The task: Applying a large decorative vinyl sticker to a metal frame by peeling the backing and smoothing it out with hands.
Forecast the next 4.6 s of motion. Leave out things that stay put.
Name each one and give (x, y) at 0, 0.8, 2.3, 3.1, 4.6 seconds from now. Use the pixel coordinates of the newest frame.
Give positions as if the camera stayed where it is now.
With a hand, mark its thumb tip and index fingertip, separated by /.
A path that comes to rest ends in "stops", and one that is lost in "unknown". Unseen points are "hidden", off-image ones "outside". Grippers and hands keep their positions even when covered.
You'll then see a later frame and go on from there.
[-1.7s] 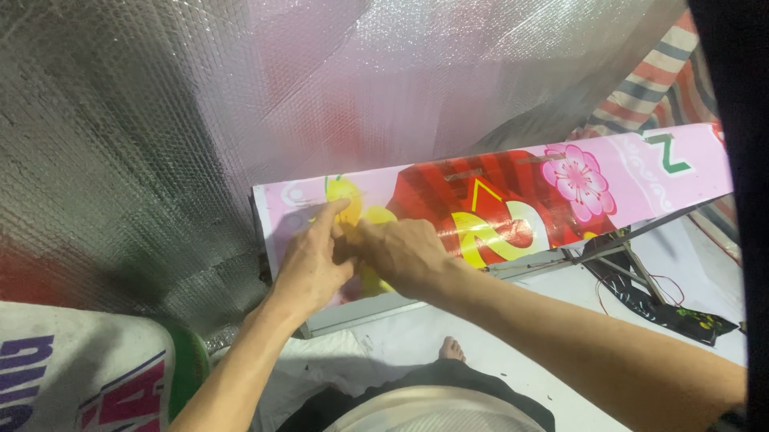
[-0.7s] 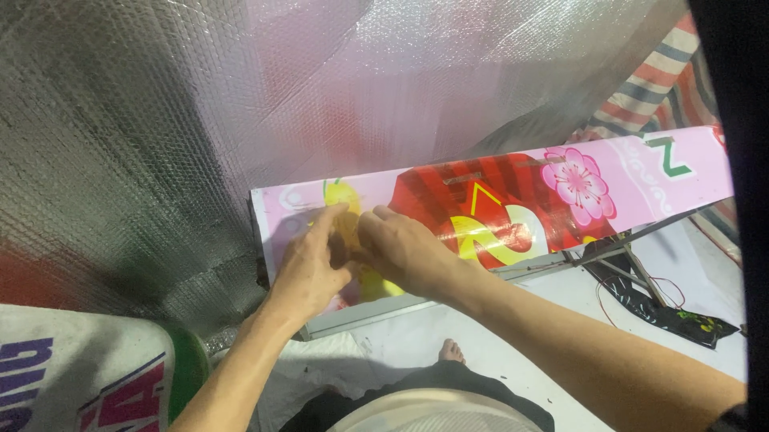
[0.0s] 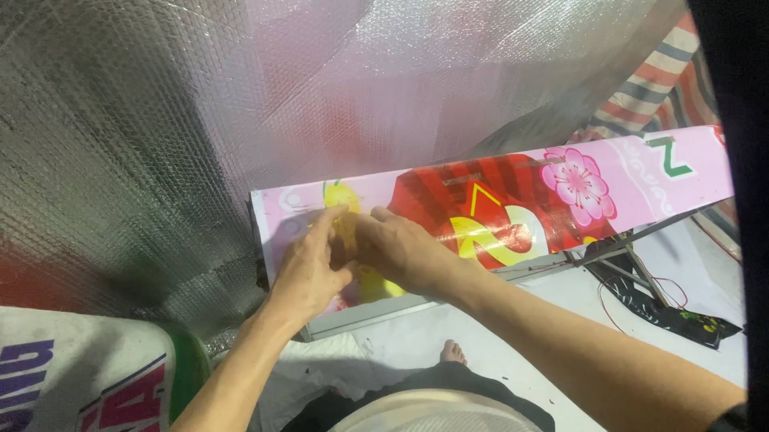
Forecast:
pink floral printed vinyl banner: (517, 208) (516, 208) (511, 212) (512, 216) (559, 176)
left hand: (355, 274)/(347, 209) (354, 272)/(345, 209) (274, 286)/(282, 306) (272, 289)/(278, 308) (347, 250)/(333, 247)
right hand: (354, 254)/(356, 244) (357, 254)/(357, 244) (363, 272)/(358, 228) (361, 305)/(375, 232) (445, 254)/(466, 202)

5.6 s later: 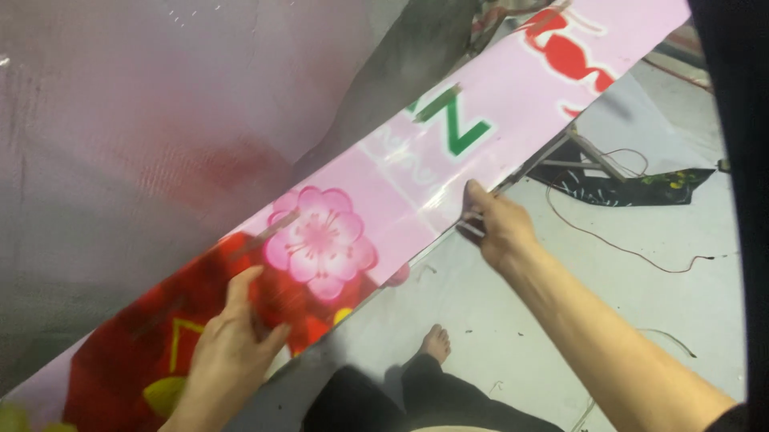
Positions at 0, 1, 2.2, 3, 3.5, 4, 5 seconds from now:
pink floral printed vinyl banner: (354, 216) (370, 197) (452, 174) (509, 117) (488, 108) (503, 138) (466, 166)
left hand: (285, 329)/(261, 274) (433, 207)/(433, 201) (522, 201)/(524, 207) (583, 83)/(577, 100) (571, 61)/(570, 71) (576, 163)/(577, 169) (430, 128)/(433, 124)
right hand: (467, 182)/(472, 193) (501, 176)/(488, 180) (546, 133)/(547, 138) (592, 69)/(594, 66) (587, 47)/(589, 46) (579, 140)/(568, 141) (625, 117)/(623, 115)

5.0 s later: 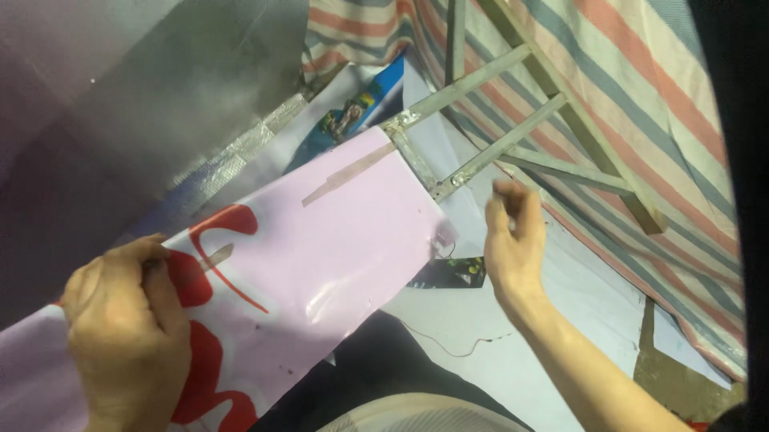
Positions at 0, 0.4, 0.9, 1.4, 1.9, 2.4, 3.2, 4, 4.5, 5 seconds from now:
pink floral printed vinyl banner: (258, 294) (273, 273) (285, 263) (284, 260) (273, 265) (218, 297) (193, 299) (208, 292) (218, 282) (236, 259)
left hand: (149, 270)/(162, 254) (152, 257)/(158, 247) (144, 259)/(160, 252) (146, 253)/(165, 246) (196, 188)/(209, 170) (316, 165)/(330, 152) (318, 164)/(333, 153) (322, 162)/(343, 150) (321, 159)/(340, 152) (323, 150)/(333, 144)
right hand: (497, 200)/(495, 188) (394, 165)/(420, 134) (398, 171)/(416, 142) (399, 174)/(416, 141) (397, 175)/(416, 139) (410, 174)/(430, 141) (401, 223)/(393, 235) (416, 212)/(413, 218) (415, 205)/(420, 213) (419, 206)/(421, 211)

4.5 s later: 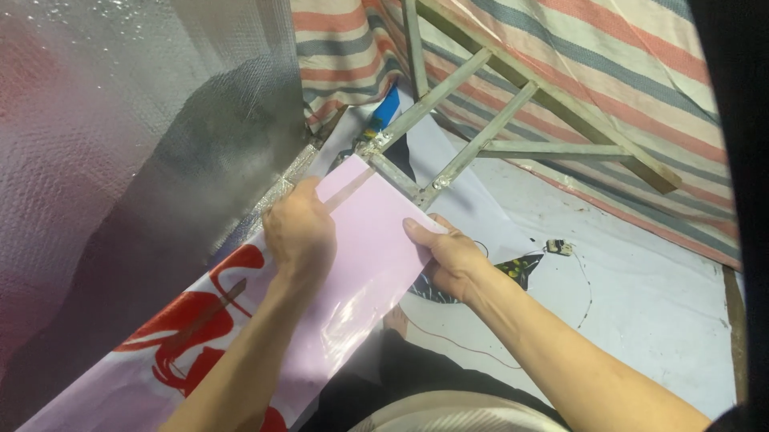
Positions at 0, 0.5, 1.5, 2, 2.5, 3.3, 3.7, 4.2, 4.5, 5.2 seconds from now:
pink floral printed vinyl banner: (234, 318) (244, 298) (251, 317) (268, 322) (256, 369) (254, 370) (262, 368) (295, 360) (292, 368) (286, 369)
left hand: (307, 198)/(325, 188) (309, 189)/(319, 183) (412, 215)/(413, 214) (429, 217)/(429, 209) (425, 209)/(412, 194) (425, 219)/(399, 195) (429, 223)/(405, 196) (440, 227)/(411, 192) (473, 251)/(464, 247) (426, 242)/(407, 243)
right hand: (399, 219)/(408, 224) (403, 218)/(408, 223) (401, 221)/(399, 220) (414, 223)/(404, 227) (430, 233)/(422, 233) (404, 218)/(415, 214) (415, 211)/(424, 210) (442, 225)/(430, 220) (444, 234)/(431, 225) (441, 231)/(437, 224)

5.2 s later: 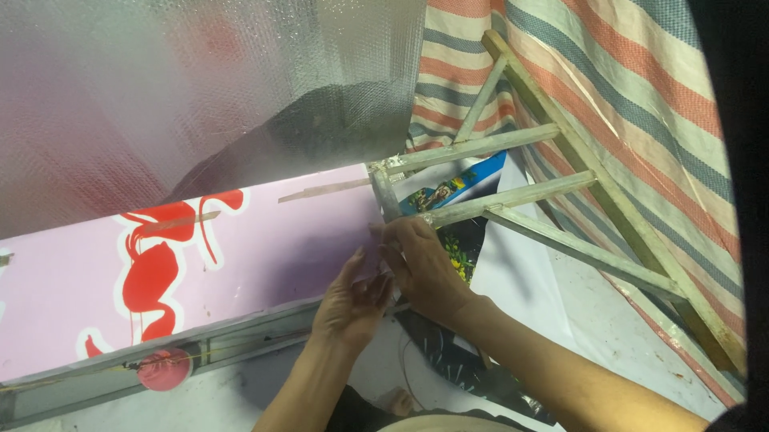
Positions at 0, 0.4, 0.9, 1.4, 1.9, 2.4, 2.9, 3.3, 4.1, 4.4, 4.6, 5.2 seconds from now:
pink floral printed vinyl banner: (180, 274) (178, 274) (180, 271) (194, 267) (201, 267) (197, 269) (197, 267) (199, 260) (212, 265) (206, 266) (202, 268) (182, 261)
left hand: (364, 250)/(366, 253) (372, 239)/(376, 243) (385, 236)/(384, 248) (382, 237)/(382, 250) (380, 238)/(383, 244) (379, 222)/(376, 240) (363, 229)/(366, 223) (354, 230)/(354, 227) (382, 248)/(387, 267) (381, 250)/(383, 273) (378, 251)/(380, 273) (296, 249)/(320, 274)
right hand: (382, 248)/(383, 241) (381, 248)/(381, 241) (379, 246)/(381, 240) (407, 212)/(405, 205) (397, 219)/(396, 215) (385, 209)/(383, 204) (411, 204)/(411, 201) (413, 206)/(409, 202) (415, 207)/(411, 203) (410, 193)/(411, 189) (378, 208)/(373, 202) (379, 230)/(375, 233)

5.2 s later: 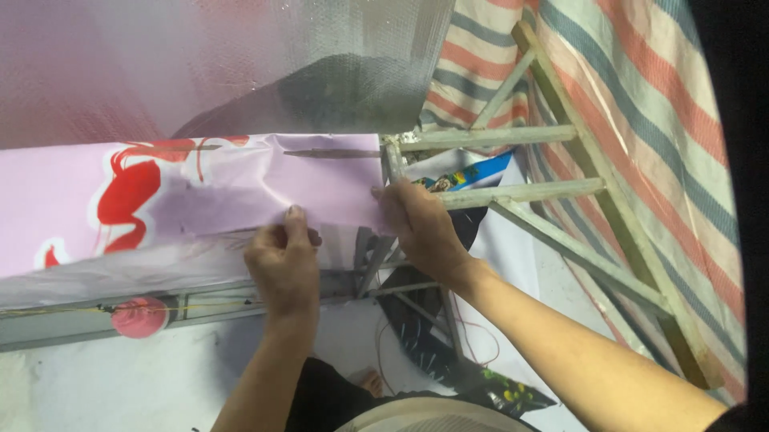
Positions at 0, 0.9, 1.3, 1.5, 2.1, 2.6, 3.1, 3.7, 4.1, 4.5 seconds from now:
pink floral printed vinyl banner: (180, 198) (181, 210) (189, 208) (186, 208) (186, 208) (187, 208) (179, 211) (113, 210) (81, 210) (80, 211)
left hand: (299, 207)/(319, 235) (298, 241)/(315, 267) (225, 218)/(228, 234) (218, 195)/(215, 238) (225, 213)/(207, 238) (230, 207)/(209, 230) (228, 215)/(210, 231) (232, 225)/(225, 234) (226, 222)/(252, 251) (223, 225)/(251, 242)
right hand: (385, 201)/(380, 204) (387, 200)/(386, 207) (397, 216)/(393, 210) (387, 209)/(386, 211) (393, 204)/(389, 208) (391, 201)/(389, 207) (396, 204)/(390, 205) (365, 191)/(360, 193) (232, 237)/(219, 194) (221, 235)/(237, 235)

